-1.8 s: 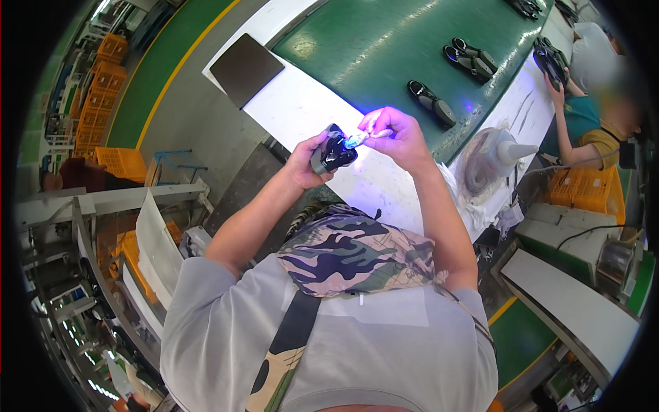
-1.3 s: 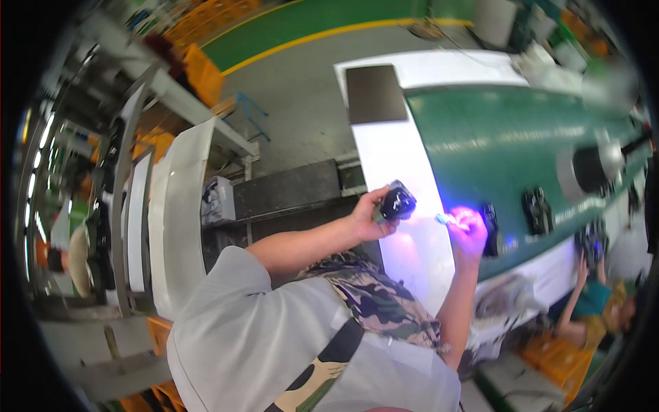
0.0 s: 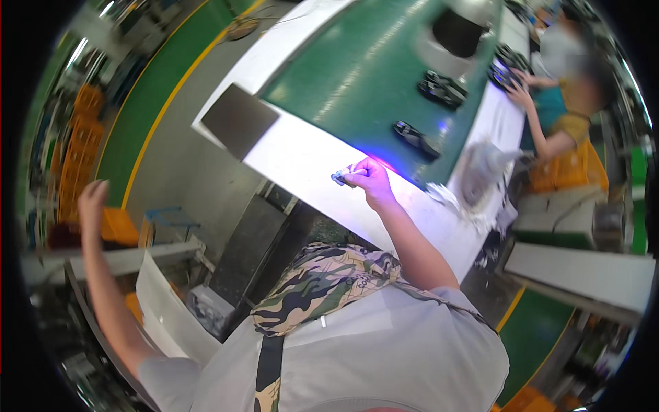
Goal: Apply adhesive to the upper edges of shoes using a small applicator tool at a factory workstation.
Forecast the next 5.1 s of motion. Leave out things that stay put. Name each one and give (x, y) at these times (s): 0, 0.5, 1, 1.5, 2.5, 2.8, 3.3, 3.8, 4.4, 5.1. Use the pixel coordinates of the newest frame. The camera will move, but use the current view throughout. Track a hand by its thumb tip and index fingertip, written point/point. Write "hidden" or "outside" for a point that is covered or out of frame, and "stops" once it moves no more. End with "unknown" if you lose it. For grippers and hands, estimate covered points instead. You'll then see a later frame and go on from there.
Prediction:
cloth-tipped applicator tool: (345, 175) (465, 213) (481, 186) (431, 126) (404, 134) (407, 128) (395, 136) (385, 161) (388, 177) (374, 185)
glossy black shoe: (415, 139) (415, 139) (424, 98) (398, 170) (368, 158) (364, 170) (365, 174) (358, 177) (353, 194) (335, 205)
left hand: (104, 190)/(102, 191) (413, 131)/(399, 145) (418, 103)/(422, 95) (393, 164)/(407, 146) (353, 165)/(362, 140) (358, 193)/(367, 158) (372, 179)/(375, 164) (359, 166)/(364, 167) (345, 177)/(359, 181) (319, 196)/(340, 192)
right hand: (348, 178)/(357, 174) (464, 215)/(471, 217) (475, 186)/(480, 188) (432, 128)/(440, 126) (407, 137)/(415, 133) (408, 133)/(418, 128) (398, 139)/(406, 136) (387, 163)/(396, 158) (391, 182)/(401, 172) (378, 188)/(388, 178)

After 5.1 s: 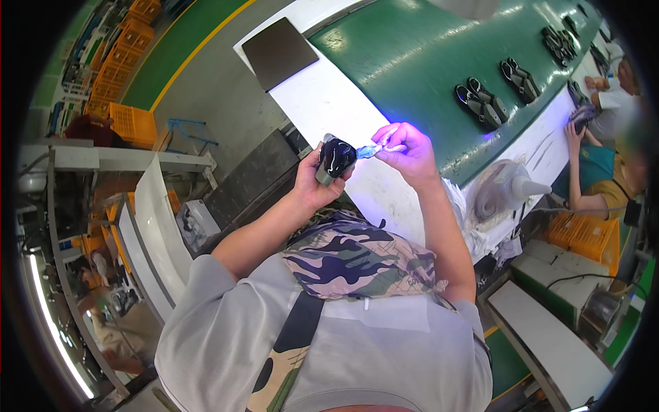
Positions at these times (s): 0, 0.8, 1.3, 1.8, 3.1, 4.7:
cloth-tipped applicator tool: (375, 150) (297, 153) (253, 160) (337, 153) (487, 197) (420, 96)
glossy black shoe: (335, 160) (163, 203) (170, 305) hidden hidden hidden
glossy black shoe: (477, 107) (477, 107) (477, 107) (477, 107) (458, 78) (368, 129)
left hand: (322, 144)/(345, 148) (180, 197)/(182, 191) (154, 309)/(156, 314) (222, 148)/(218, 146) (460, 92)/(470, 84) (353, 149)/(366, 127)
right hand: (378, 155)/(392, 148) (298, 153)/(302, 146) (253, 161)/(256, 155) (336, 154)/(347, 152) (484, 196)/(489, 201) (426, 103)/(436, 102)

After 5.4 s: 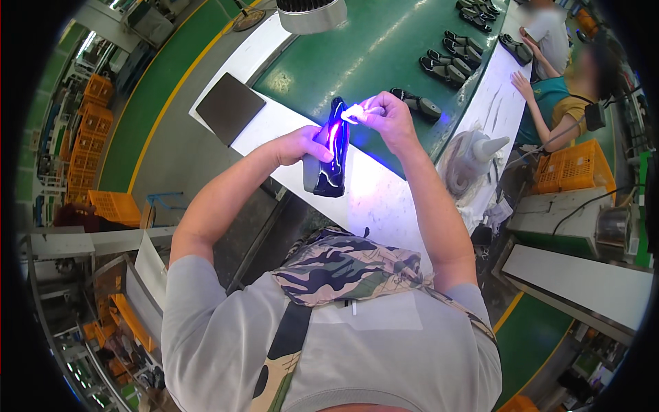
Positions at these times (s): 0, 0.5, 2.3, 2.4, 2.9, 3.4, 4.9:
cloth-tipped applicator tool: (356, 112) (348, 134) (242, 186) (234, 192) (270, 178) (408, 179) (391, 111)
glossy black shoe: (329, 149) (322, 145) (141, 272) (136, 294) hidden hidden hidden
glossy black shoe: (417, 104) (417, 104) (417, 104) (417, 104) (417, 104) (417, 104) (343, 153)
left hand: (329, 159)/(340, 147) (323, 140)/(334, 139) (141, 268)/(146, 255) (133, 298)/(138, 295) (164, 323)/(162, 326) (342, 140)/(339, 148) (345, 150)/(348, 128)
right hand: (360, 115)/(371, 113) (350, 137)/(362, 131) (245, 185)/(247, 178) (236, 193)/(237, 187) (272, 180)/(277, 174) (407, 181)/(414, 180) (391, 114)/(402, 111)

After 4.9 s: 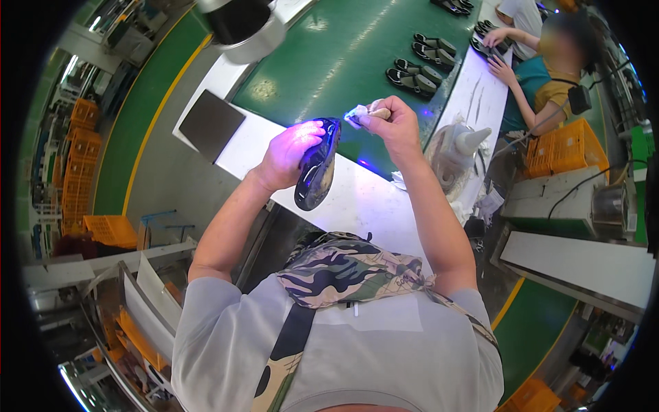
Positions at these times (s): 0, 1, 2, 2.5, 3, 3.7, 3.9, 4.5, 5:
cloth-tipped applicator tool: (364, 115) (286, 144) (295, 139) (288, 167) (279, 180) (258, 184) (260, 177) (247, 193) (309, 178)
glossy black shoe: (317, 165) (269, 171) (265, 187) (260, 183) (255, 198) (235, 213) (212, 224) (112, 330) hidden
left hand: (321, 160)/(320, 139) (267, 176)/(268, 152) (276, 187)/(285, 170) (261, 162)/(277, 165) (248, 175)/(267, 176) (230, 196)/(249, 189) (206, 213)/(223, 195) (120, 311)/(122, 309) (153, 222)/(151, 217)
right hand: (364, 119)/(375, 114) (290, 141)/(308, 132) (297, 144)/(312, 137) (292, 171)/(304, 158) (285, 185)/(295, 172) (264, 186)/(272, 177) (263, 179)/(269, 172) (248, 193)/(252, 187) (309, 178)/(319, 175)

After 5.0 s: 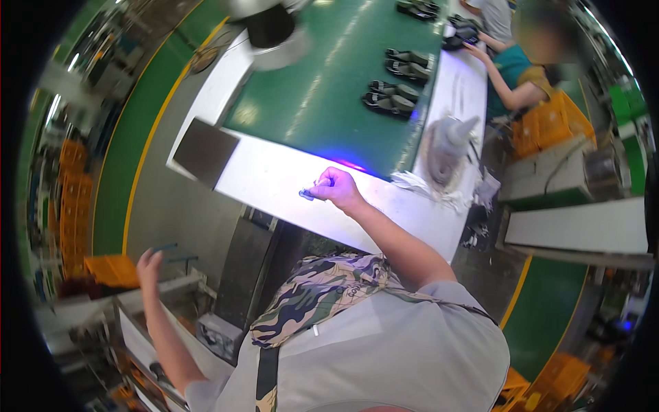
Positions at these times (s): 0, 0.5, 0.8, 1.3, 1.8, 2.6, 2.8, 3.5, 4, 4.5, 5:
cloth-tipped applicator tool: (312, 191) (441, 186) (460, 185) (442, 170) (439, 170) (407, 128) (382, 113) (339, 123) (335, 114) (345, 129) (337, 128)
glossy black shoe: (387, 105) (387, 105) (390, 107) (384, 108) (357, 146) (366, 169) (351, 166) (315, 149) (318, 159) (325, 161) (316, 174)
left hand: (159, 257)/(156, 252) (369, 111)/(357, 126) (387, 98)/(383, 111) (363, 121)/(370, 116) (338, 156)/(342, 142) (356, 158)/(353, 135) (341, 157)/(341, 133) (312, 146)/(310, 124) (312, 150)/(311, 130) (311, 153)/(314, 133) (313, 193)/(311, 169)
right hand: (312, 190)/(321, 186) (439, 186)/(445, 187) (460, 185)/(463, 189) (444, 175)/(445, 173) (445, 173)/(443, 172) (413, 131)/(420, 127) (383, 113)/(394, 109) (342, 122)/(350, 117) (337, 113)/(346, 108) (348, 132)/(356, 124) (340, 130)/(348, 125)

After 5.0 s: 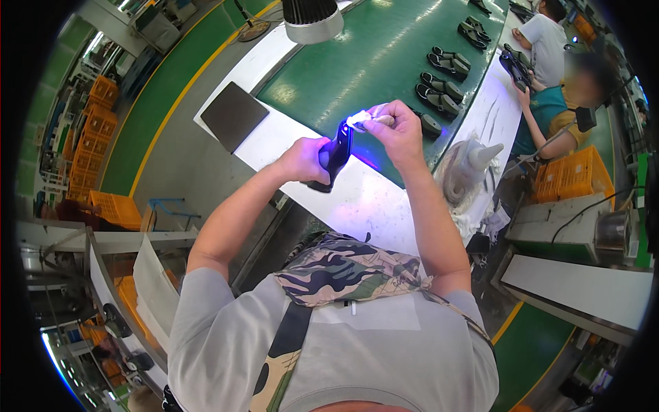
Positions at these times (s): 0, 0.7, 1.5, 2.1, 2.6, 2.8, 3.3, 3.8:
cloth-tipped applicator tool: (364, 119) (328, 137) (297, 161) (277, 166) (262, 163) (246, 177) (249, 182) (283, 172)
glossy black shoe: (334, 157) (307, 170) (280, 175) (266, 183) (144, 185) (73, 220) (91, 281) hidden
left hand: (327, 176)/(331, 154) (309, 170)/(322, 163) (273, 160)/(289, 162) (250, 172)/(267, 169) (134, 185)/(140, 175) (70, 216)/(73, 211) (94, 289)/(89, 290) (66, 283)/(64, 285)
right hand: (367, 122)/(376, 119) (331, 138)/(345, 137) (301, 164)/(310, 155) (285, 167)/(293, 159) (266, 164)/(271, 156) (250, 177)/(253, 170) (249, 184)/(253, 178) (280, 175)/(288, 169)

